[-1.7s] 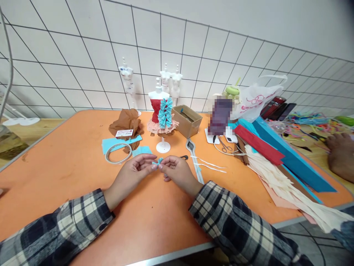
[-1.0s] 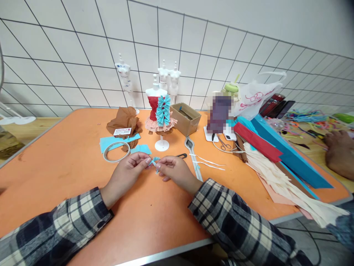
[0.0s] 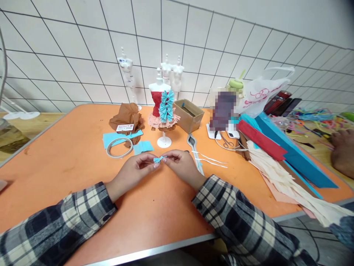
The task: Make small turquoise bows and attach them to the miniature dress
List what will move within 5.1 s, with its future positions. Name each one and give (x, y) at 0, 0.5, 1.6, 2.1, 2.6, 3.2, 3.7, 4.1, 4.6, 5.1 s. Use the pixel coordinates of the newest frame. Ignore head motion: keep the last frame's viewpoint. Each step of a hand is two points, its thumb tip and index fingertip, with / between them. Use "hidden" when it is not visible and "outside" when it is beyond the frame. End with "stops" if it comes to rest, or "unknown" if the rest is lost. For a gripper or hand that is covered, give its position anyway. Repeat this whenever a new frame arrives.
right hand: (162, 160)/(161, 159) (162, 163)/(159, 161) (162, 160)/(163, 159) (163, 159)/(165, 159) (172, 157)/(162, 155) (158, 170)/(160, 171) (160, 161)/(161, 162) (158, 163)/(160, 165) (159, 165)/(160, 165) (158, 165)/(159, 167)

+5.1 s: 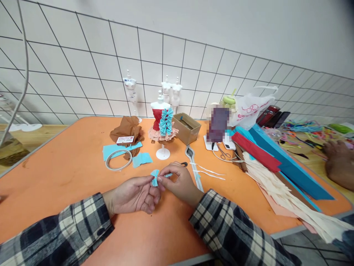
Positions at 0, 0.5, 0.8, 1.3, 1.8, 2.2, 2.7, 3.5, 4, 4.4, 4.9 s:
small turquoise bow: (155, 177) (154, 179) (154, 181) (157, 178) (159, 175) (159, 174) (159, 173) (159, 174) (162, 180) (161, 185) (158, 181)
left hand: (155, 176)/(160, 191) (153, 178)/(155, 193) (153, 182)/(158, 189) (155, 179)/(159, 180) (157, 174)/(155, 178) (154, 173)/(152, 176) (152, 177)/(153, 175) (157, 175)/(154, 179) (158, 180)/(156, 185) (159, 182)/(155, 187) (159, 178)/(156, 183)
right hand: (158, 178)/(159, 180) (155, 179)/(157, 181) (157, 180)/(158, 181) (160, 177)/(159, 177) (160, 176)/(158, 176) (155, 179)/(158, 182) (158, 178)/(157, 181) (162, 180)/(161, 171) (158, 186)/(158, 179) (160, 184)/(159, 183) (159, 182)/(158, 179)

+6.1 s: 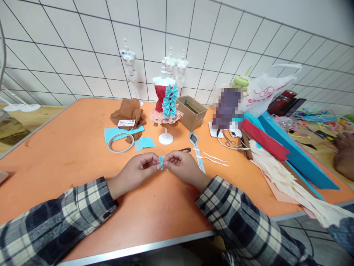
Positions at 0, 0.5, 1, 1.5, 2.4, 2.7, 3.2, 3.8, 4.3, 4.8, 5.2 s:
small turquoise bow: (161, 162) (161, 164) (164, 163) (160, 162) (153, 155) (152, 152) (158, 155) (157, 156) (157, 156) (158, 156) (163, 161)
black thread snips: (184, 151) (184, 151) (184, 151) (184, 151) (174, 155) (175, 150) (168, 161) (168, 162) (169, 164) (174, 153) (179, 154)
left hand: (163, 166)/(158, 170) (164, 168)/(157, 172) (165, 167)/(163, 167) (161, 160)/(159, 164) (153, 155)/(153, 155) (153, 151)/(151, 153) (155, 151)/(154, 157) (156, 155)/(155, 160) (157, 155)/(155, 160) (158, 155)/(158, 158) (164, 160)/(163, 166)
right hand: (165, 164)/(165, 165) (161, 168)/(164, 167) (163, 165)/(165, 166) (165, 162)/(168, 165) (180, 155)/(178, 154) (177, 155)/(176, 149) (164, 164)/(167, 161) (163, 165)/(167, 164) (163, 164)/(168, 166) (171, 157)/(173, 155) (177, 154)/(178, 146)

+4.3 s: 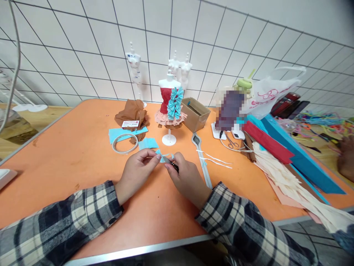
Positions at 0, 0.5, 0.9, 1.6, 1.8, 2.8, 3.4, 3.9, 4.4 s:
small turquoise bow: (161, 157) (162, 157) (167, 162) (167, 153) (166, 158) (167, 159) (169, 159) (170, 160) (171, 157)
black thread snips: (174, 165) (177, 154) (184, 155) (192, 151) (196, 149) stops
left hand: (161, 155)/(159, 161) (163, 156)/(162, 159) (168, 161)/(167, 167) (168, 158)/(167, 157) (168, 160)/(165, 162) (165, 160)/(165, 163) (166, 161)/(168, 164) (165, 160)/(166, 164) (164, 159)/(164, 164)
right hand: (167, 165)/(171, 167) (174, 158)/(177, 156) (180, 155)/(182, 147) (171, 155)/(171, 157) (168, 160)/(169, 148) (169, 161)/(169, 153) (170, 161)/(171, 161) (170, 159)/(170, 158) (168, 160)/(169, 155)

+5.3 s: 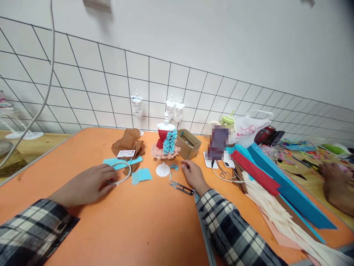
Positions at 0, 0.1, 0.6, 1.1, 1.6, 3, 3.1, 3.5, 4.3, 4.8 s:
black thread snips: (183, 188) (183, 188) (183, 188) (183, 188) (183, 188) (183, 188) (183, 188) (183, 188) (173, 193) (182, 179)
thin white tape roll: (119, 172) (121, 172) (119, 161) (130, 172) (125, 171) stops
folded turquoise paper piece: (142, 175) (142, 175) (142, 175) (147, 176) (141, 196) (137, 192) (137, 191) (137, 193) (138, 189) (143, 195)
tiny turquoise paper scrap: hidden hidden hidden hidden (140, 223) (139, 251) (141, 244) (173, 172) hidden hidden
left hand: (122, 184)/(115, 187) (121, 181)/(115, 185) (119, 169)/(119, 169) (130, 179)/(128, 181) (145, 202)/(148, 175) (140, 179)/(140, 186) (140, 179)/(140, 185) (142, 182)/(142, 187) (141, 181)/(140, 184) (148, 188)/(144, 190)
right hand: (183, 166)/(181, 162) (183, 166)/(181, 163) (182, 170)/(178, 168) (139, 193)/(140, 188) (145, 197)/(142, 195) (141, 246)/(139, 236) (140, 245)/(142, 238) (178, 171)/(175, 170) (182, 188)/(184, 190) (187, 178)/(187, 175)

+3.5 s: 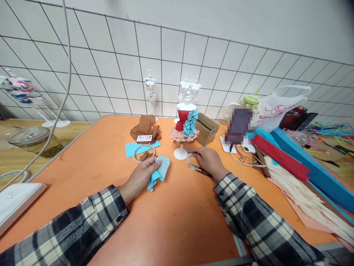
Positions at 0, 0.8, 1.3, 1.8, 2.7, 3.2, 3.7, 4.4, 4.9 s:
black thread snips: (200, 171) (199, 169) (205, 156) (194, 158) (213, 153) (220, 153) (192, 162) (197, 165) (198, 161)
folded turquoise paper piece: (159, 171) (160, 168) (165, 172) (164, 171) (164, 172) (167, 173) (172, 179) (177, 171) (176, 172)
left hand: (163, 162)/(162, 166) (162, 161)/(161, 164) (170, 167)/(165, 169) (168, 164)/(164, 167) (168, 166)/(164, 169) (169, 168)/(166, 171) (174, 172)/(171, 176) (173, 168)/(176, 166) (173, 169)/(176, 168)
right hand: (194, 154)/(191, 152) (199, 169)/(201, 171) (204, 160)/(203, 157) (201, 162)/(191, 152) (202, 152)/(199, 151) (221, 158)/(214, 153) (199, 166)/(193, 162) (204, 167)/(197, 165) (204, 165)/(197, 164)

